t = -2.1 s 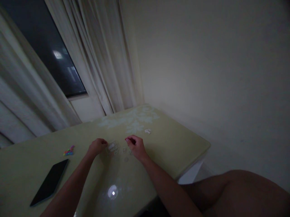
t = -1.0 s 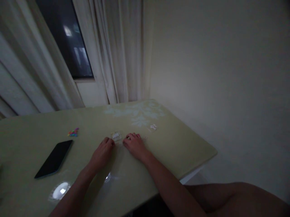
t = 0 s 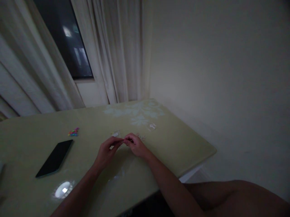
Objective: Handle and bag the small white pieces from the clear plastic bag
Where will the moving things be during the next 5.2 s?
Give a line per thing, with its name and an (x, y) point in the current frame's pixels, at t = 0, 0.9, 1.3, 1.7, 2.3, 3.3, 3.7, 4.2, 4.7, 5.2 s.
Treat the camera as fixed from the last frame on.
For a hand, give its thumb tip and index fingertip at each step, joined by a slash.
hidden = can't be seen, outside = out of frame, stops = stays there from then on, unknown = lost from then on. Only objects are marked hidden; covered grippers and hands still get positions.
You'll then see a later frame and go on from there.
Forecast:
right hand: (123, 140)/(124, 142) (124, 141)/(124, 142) (126, 136)/(126, 138) (137, 133)/(137, 133) (140, 139)/(140, 139) (123, 141)/(124, 144) (133, 132)/(132, 134) (139, 136)/(138, 136) (140, 137)/(139, 137) (124, 139)/(124, 143)

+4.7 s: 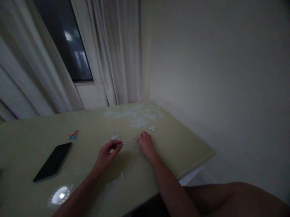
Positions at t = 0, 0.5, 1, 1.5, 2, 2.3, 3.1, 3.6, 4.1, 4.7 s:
bunch of small pastel rubber bands: (122, 145) (122, 144) (115, 139) (115, 140) (121, 144) (120, 144) (121, 145) (124, 146) (124, 146) (113, 134)
left hand: (120, 146)/(121, 144) (121, 146)/(123, 142) (115, 141)/(115, 139) (114, 140)/(115, 138) (120, 144)/(121, 143) (120, 144)/(121, 143) (120, 145)/(121, 143) (122, 147)/(124, 144) (123, 147)/(124, 146) (110, 134)/(113, 133)
right hand: (139, 139)/(138, 139) (123, 141)/(123, 146) (121, 149)/(121, 146) (121, 148)/(121, 147) (122, 142)/(122, 145) (124, 139)/(124, 142) (132, 146)/(132, 146) (126, 143)/(127, 145) (125, 146)/(126, 147) (130, 137)/(131, 138)

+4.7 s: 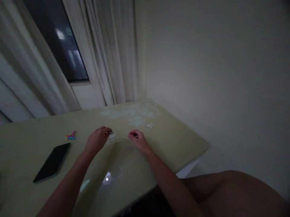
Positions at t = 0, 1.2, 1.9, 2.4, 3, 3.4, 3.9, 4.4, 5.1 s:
bunch of small pale rubber bands: hidden hidden hidden hidden (120, 139) (122, 139) (125, 139) (101, 132) (103, 131)
left hand: (109, 133)/(112, 132) (109, 136)/(112, 138) (127, 149)/(129, 152) (124, 145)/(127, 147) (121, 138)/(120, 141) (123, 140)/(123, 139) (124, 141)/(125, 139) (101, 132)/(99, 131) (104, 131)/(103, 131)
right hand: (129, 135)/(129, 136) (129, 142)/(129, 140) (132, 138)/(131, 138) (133, 141)/(133, 142) (133, 140)/(133, 141) (132, 139)/(132, 140) (125, 139)/(125, 141) (125, 145)/(125, 144) (124, 130)/(124, 131)

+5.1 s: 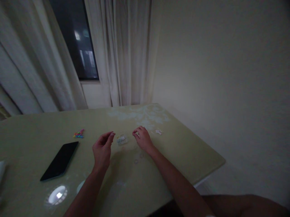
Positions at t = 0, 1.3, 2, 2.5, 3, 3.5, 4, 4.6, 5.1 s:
bunch of small pale rubber bands: (113, 134) (131, 145) (127, 144) (129, 145) (130, 144) (126, 141) (123, 140) (133, 147) (131, 145)
left hand: (114, 134)/(112, 133) (132, 145)/(130, 143) (129, 143)/(127, 142) (130, 144)/(129, 143) (131, 145)/(130, 143) (128, 142)/(125, 141) (126, 140)/(123, 139) (134, 147)/(134, 146) (131, 144)/(130, 143)
right hand: (133, 135)/(132, 135) (130, 141)/(130, 144) (139, 142)/(139, 142) (133, 140)/(134, 142) (132, 142)/(132, 143) (159, 125)/(155, 131) (151, 142)/(152, 142) (135, 143)/(135, 145) (134, 143)/(135, 144)

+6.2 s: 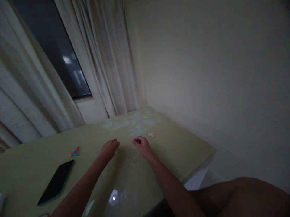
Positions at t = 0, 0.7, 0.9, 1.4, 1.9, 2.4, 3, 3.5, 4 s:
left hand: (116, 147)/(117, 150) (127, 162)/(129, 163) (131, 166)/(132, 166) (126, 156)/(126, 155) (125, 155)/(127, 152) (126, 155)/(127, 153) (121, 152)/(121, 151) (123, 154)/(123, 154) (126, 156)/(127, 154)
right hand: (133, 141)/(133, 143) (144, 145)/(143, 144) (145, 148)/(143, 148) (133, 148)/(133, 149) (126, 152)/(128, 154) (126, 153)/(127, 155) (135, 159)/(133, 156) (135, 160)/(135, 160) (125, 154)/(126, 156)

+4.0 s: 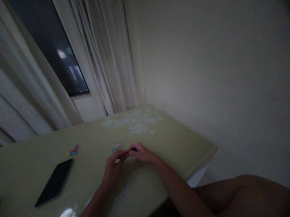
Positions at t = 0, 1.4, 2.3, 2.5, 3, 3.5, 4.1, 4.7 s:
bunch of small pink and purple rubber bands: (128, 154) (128, 153) (127, 152) (119, 149) (114, 148) (117, 147) stops
left hand: (128, 155)/(129, 152) (128, 153)/(128, 153) (126, 152)/(126, 152) (120, 149)/(120, 149) (115, 148)/(114, 147) (118, 148)/(116, 148) stops
right hand: (127, 153)/(128, 155) (139, 145)/(138, 146) (127, 152)/(129, 152) (125, 157)/(124, 153) (117, 160)/(115, 157) (122, 155)/(121, 157) (123, 156)/(121, 157) (123, 159)/(124, 156)

